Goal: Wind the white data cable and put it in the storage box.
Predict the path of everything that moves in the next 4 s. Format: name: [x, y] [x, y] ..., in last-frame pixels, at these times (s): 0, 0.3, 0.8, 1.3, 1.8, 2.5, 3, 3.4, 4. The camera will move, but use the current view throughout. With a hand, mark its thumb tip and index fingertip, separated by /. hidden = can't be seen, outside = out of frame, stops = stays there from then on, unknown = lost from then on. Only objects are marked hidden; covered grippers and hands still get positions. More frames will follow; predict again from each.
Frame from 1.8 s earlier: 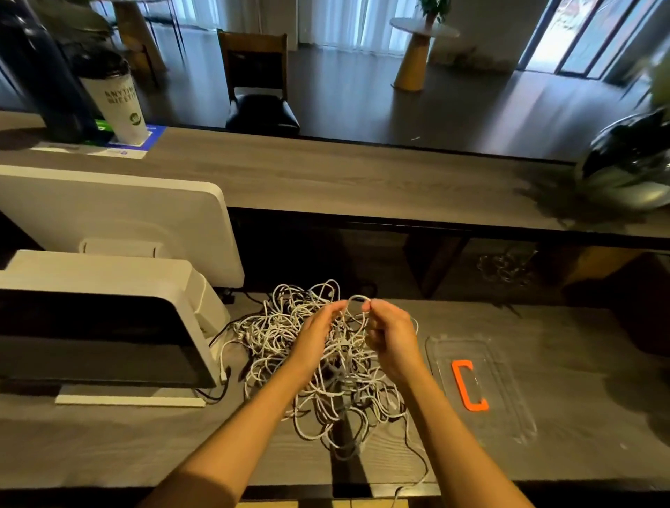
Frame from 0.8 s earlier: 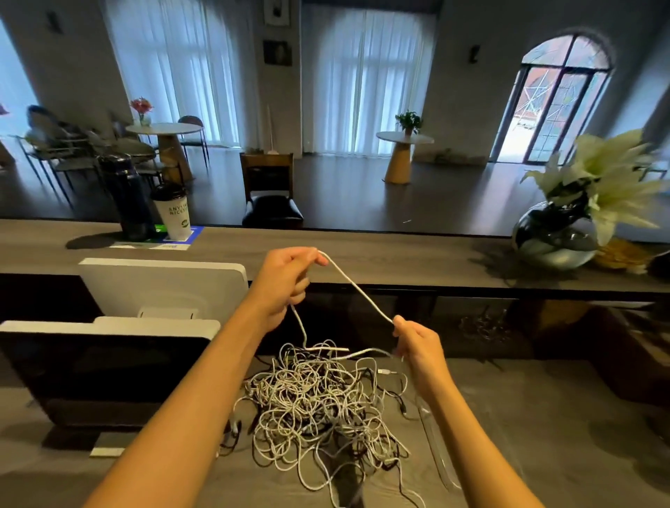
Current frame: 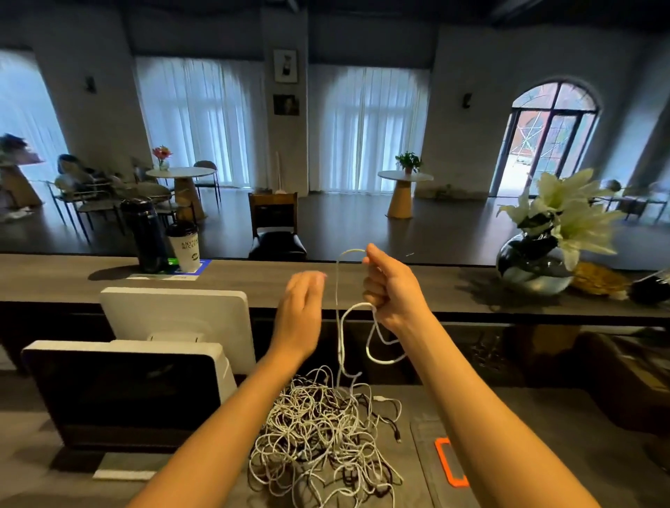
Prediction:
white data cable: [356, 306] [355, 305] [317, 306] [338, 290] [309, 311] [329, 347] [308, 342] [323, 394] [355, 427]
left hand: [317, 275]/[330, 284] [338, 316]/[336, 342] [239, 249]/[248, 266] [291, 256]/[309, 263] [306, 265]/[320, 257] [315, 324]/[351, 359] [277, 322]/[294, 348] [305, 346]/[313, 392] [309, 423]/[313, 458]
right hand: [367, 247]/[364, 262] [382, 257]/[374, 266] [413, 334]/[407, 338] [384, 323]/[352, 333] [306, 340]/[291, 338] [353, 275]/[331, 282] [359, 349]/[338, 361] [340, 386]/[322, 395] [401, 412]/[394, 428]

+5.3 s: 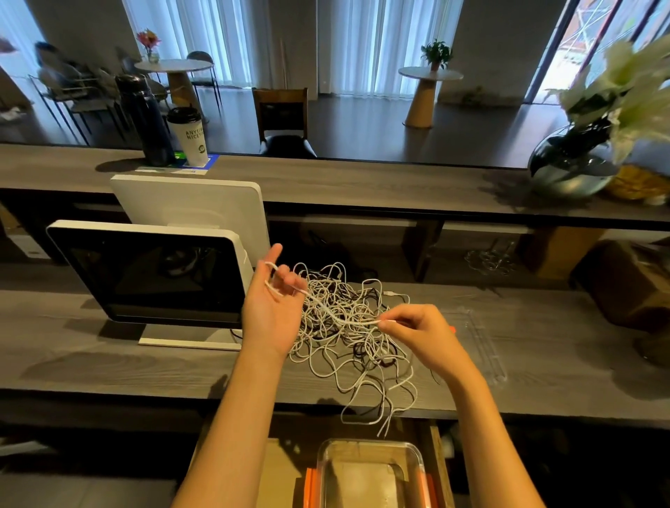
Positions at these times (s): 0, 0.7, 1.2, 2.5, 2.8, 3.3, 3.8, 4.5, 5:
white data cable: [325, 308] [362, 305] [323, 302] [293, 304] [347, 312] [344, 308] [301, 319] [341, 315] [289, 297]
left hand: [269, 263]/[285, 250] [371, 316]/[347, 353] [264, 266]/[291, 261] [255, 262]/[284, 267] [336, 280]/[346, 322] [336, 292]/[344, 330] [270, 266]/[294, 275] [356, 306]/[336, 340] [265, 262]/[288, 268]
right hand: [377, 323]/[372, 323] [376, 292]/[378, 299] [382, 318]/[377, 322] [372, 331]/[367, 331] [361, 306]/[352, 311] [363, 312]/[364, 329] [361, 332]/[354, 333] [359, 319]/[352, 328] [363, 312]/[356, 335]

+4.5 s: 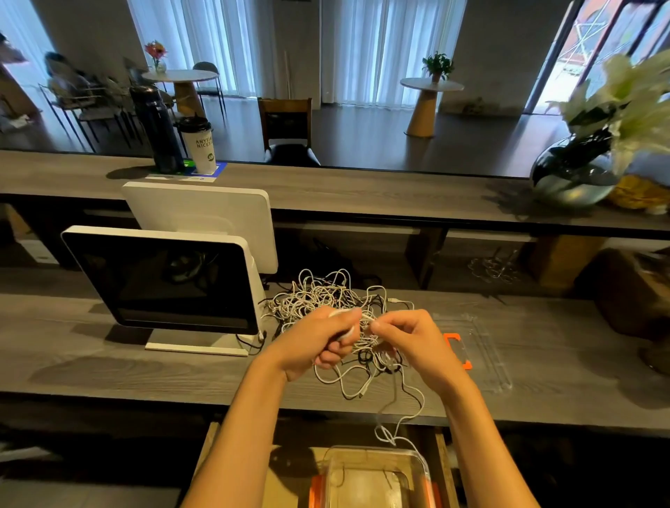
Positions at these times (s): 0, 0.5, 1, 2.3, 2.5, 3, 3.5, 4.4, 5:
white data cable: [351, 319] [300, 302] [358, 320] [299, 324] [326, 343] [350, 324] [300, 311] [352, 327] [325, 311]
left hand: [366, 311]/[346, 344] [276, 267]/[299, 273] [357, 300]/[356, 344] [270, 276]/[287, 290] [310, 279]/[319, 312] [371, 320]/[357, 345] [279, 277]/[302, 278] [374, 339]/[363, 359] [306, 281]/[332, 288]
right hand: [368, 324]/[361, 333] [372, 317]/[365, 340] [369, 313]/[362, 328] [359, 340]/[356, 347] [355, 335]/[350, 344] [367, 316]/[366, 326] [364, 327]/[360, 327] [367, 322]/[364, 318] [356, 327]/[352, 335]

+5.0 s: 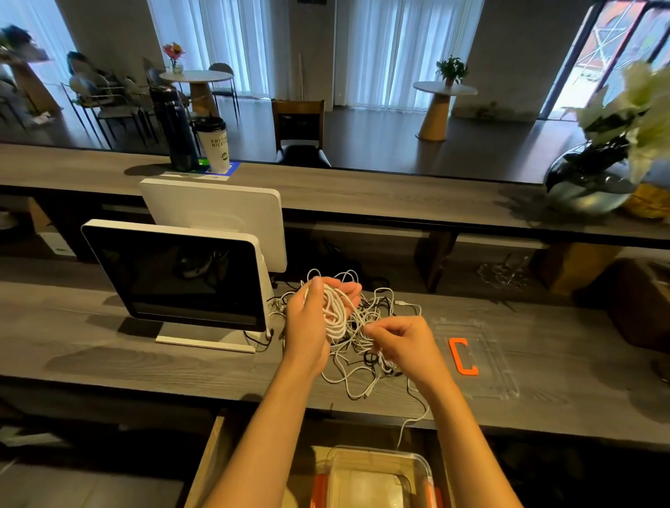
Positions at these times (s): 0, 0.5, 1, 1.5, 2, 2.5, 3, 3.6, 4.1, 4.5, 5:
white data cable: [334, 310] [353, 307] [371, 309] [377, 327] [326, 300] [351, 319] [370, 319] [328, 302] [336, 306] [364, 329] [341, 302]
left hand: [317, 280]/[341, 288] [338, 289]/[357, 275] [373, 300]/[379, 319] [369, 315]/[369, 340] [310, 288]/[317, 318] [348, 305]/[339, 339] [360, 303]/[353, 333] [316, 287]/[316, 317] [326, 291]/[324, 321] [362, 310]/[340, 342] [327, 282]/[329, 313]
right hand: [364, 327]/[360, 334] [368, 291]/[339, 308] [389, 285]/[381, 316] [391, 301]/[385, 298] [337, 341]/[342, 354] [359, 309]/[351, 306] [363, 312]/[354, 315] [334, 339]/[332, 349] [351, 315]/[339, 305] [368, 301]/[363, 303] [339, 329]/[334, 340]

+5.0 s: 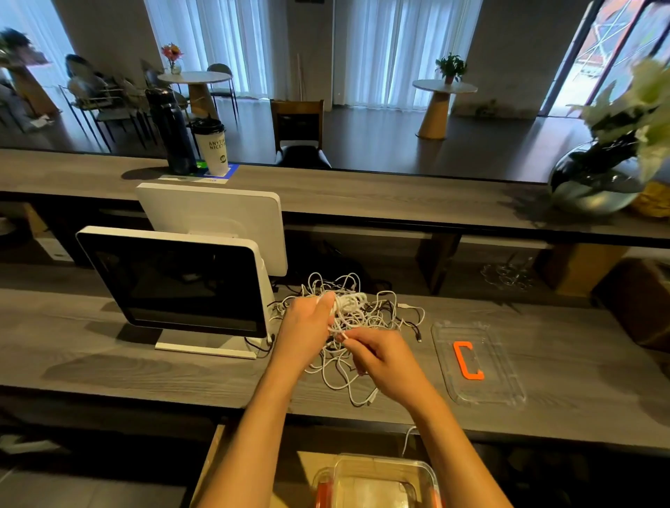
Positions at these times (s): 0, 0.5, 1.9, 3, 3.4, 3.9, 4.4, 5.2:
white data cable: [343, 310] [354, 329] [365, 326] [345, 313] [348, 315] [352, 314] [349, 321] [352, 364]
left hand: [329, 289]/[331, 322] [356, 316]/[341, 347] [355, 300]/[360, 329] [341, 305]/[351, 307] [346, 306]/[356, 311] [350, 309]/[359, 312] [352, 327]/[354, 318] [352, 369]/[354, 362]
right hand: [342, 339]/[336, 350] [368, 322]/[366, 321] [372, 311]/[367, 313] [363, 320]/[363, 317] [363, 317]/[358, 317] [367, 319]/[371, 309] [364, 322]/[360, 315] [366, 376]/[356, 376]

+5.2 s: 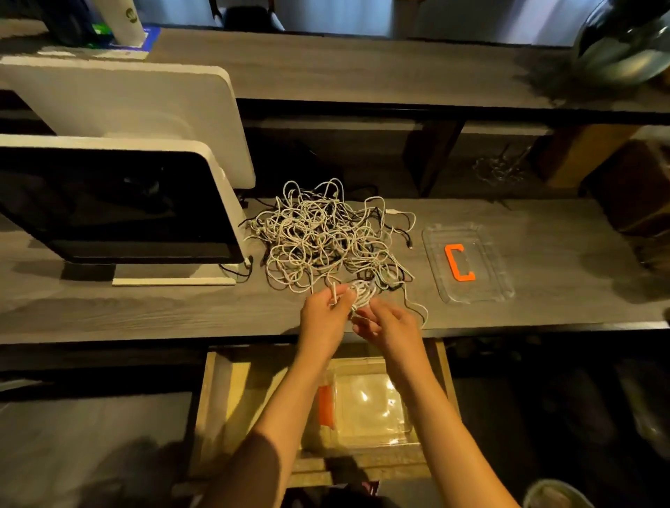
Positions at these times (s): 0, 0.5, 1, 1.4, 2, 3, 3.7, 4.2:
white data cable: [359, 295] [380, 380] [362, 377] hidden hidden [359, 401] [359, 401] hidden
white data cable: [421, 310] [421, 310] [421, 310] [421, 310] [406, 318] [383, 304] [348, 181] [335, 180]
left hand: [351, 293]/[352, 284] [365, 369]/[377, 374] [357, 361]/[356, 371] [372, 331]/[387, 338] [381, 302]/[394, 312] [396, 246]/[407, 286] [276, 197]/[282, 212] [317, 166]/[328, 175]
right hand: [368, 300]/[357, 301] [386, 372]/[371, 376] [382, 371]/[367, 378] [433, 336]/[424, 335] [411, 325]/[407, 328] [406, 231]/[357, 272] [374, 182]/[368, 205] [351, 186]/[348, 212]

